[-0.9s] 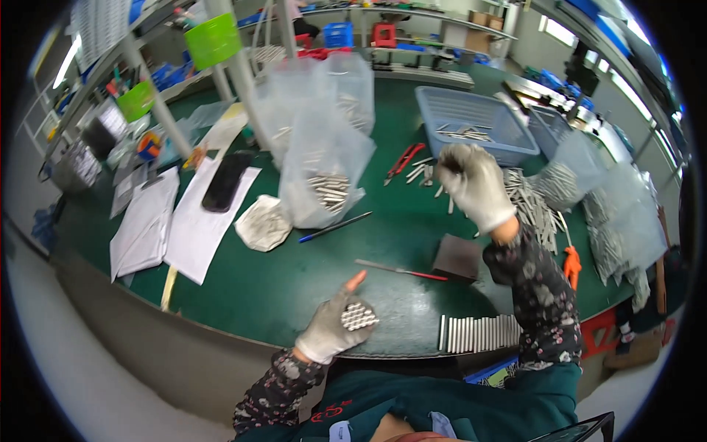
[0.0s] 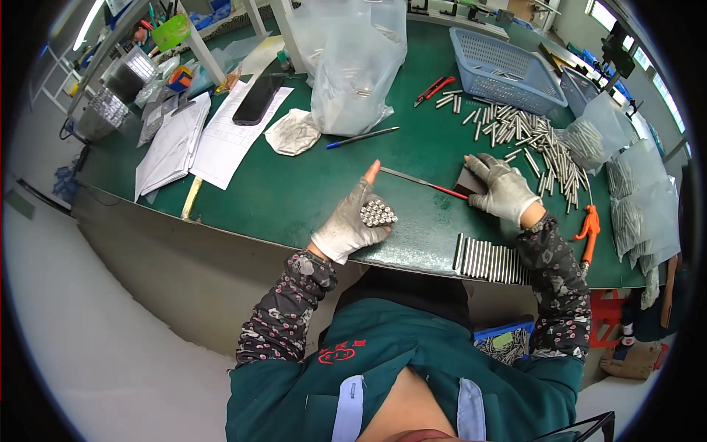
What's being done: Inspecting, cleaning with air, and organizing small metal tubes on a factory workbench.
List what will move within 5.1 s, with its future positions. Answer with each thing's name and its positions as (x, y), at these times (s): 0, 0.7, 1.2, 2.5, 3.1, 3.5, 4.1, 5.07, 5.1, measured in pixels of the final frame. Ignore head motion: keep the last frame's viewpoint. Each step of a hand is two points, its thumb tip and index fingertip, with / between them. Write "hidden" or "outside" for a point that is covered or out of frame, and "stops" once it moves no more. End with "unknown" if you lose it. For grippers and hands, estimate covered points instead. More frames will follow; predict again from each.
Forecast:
bundle of small metal tubes: (377, 213) (372, 209) (377, 209) (363, 207) (367, 205) (367, 205) (369, 206) hidden hidden
gray-brown rectangular block: (473, 181) (388, 192) (456, 170) (470, 169) (470, 169) (465, 166) (406, 177) (470, 171) (470, 171)
left hand: (388, 237)/(375, 163) (390, 226)/(366, 150) (388, 234)/(372, 157) (381, 231)/(352, 153) (379, 228)/(366, 159) (375, 223)/(364, 158) (381, 225)/(357, 157) (364, 245)/(357, 188) (363, 245)/(356, 188)
right hand: (472, 202)/(472, 158) (394, 192)/(399, 180) (443, 181)/(450, 153) (374, 220)/(372, 197) (411, 204)/(417, 177) (460, 183)/(468, 152) (413, 191)/(417, 170) (330, 226)/(340, 198) (331, 225)/(339, 200)

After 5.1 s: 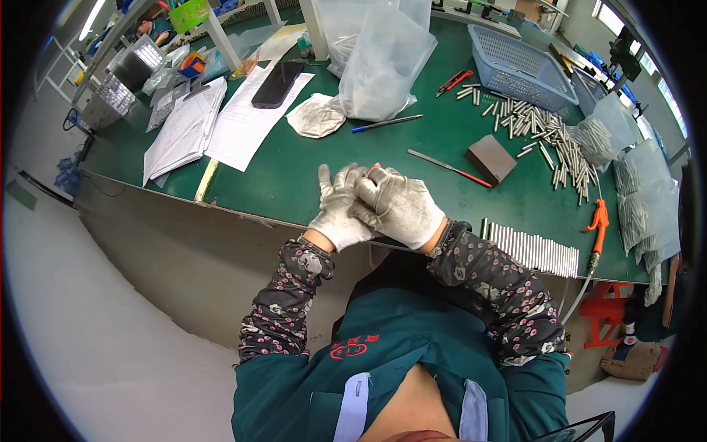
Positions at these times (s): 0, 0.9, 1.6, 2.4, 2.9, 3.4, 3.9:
bundle of small metal tubes: hidden (410, 214) (401, 305) (412, 291) (413, 291) (410, 291) (399, 288)
left hand: (382, 233)/(377, 175) (430, 277)/(399, 172) (423, 310)/(413, 288) (424, 299)/(420, 270) (423, 299)/(420, 266) (417, 300)/(416, 268) (413, 296)/(410, 288)
right hand: (355, 209)/(364, 183) (420, 177)/(412, 186) (435, 264)/(396, 276) (417, 272)/(406, 271) (419, 270)/(407, 273) (417, 274)/(406, 276) (438, 292)/(431, 290)

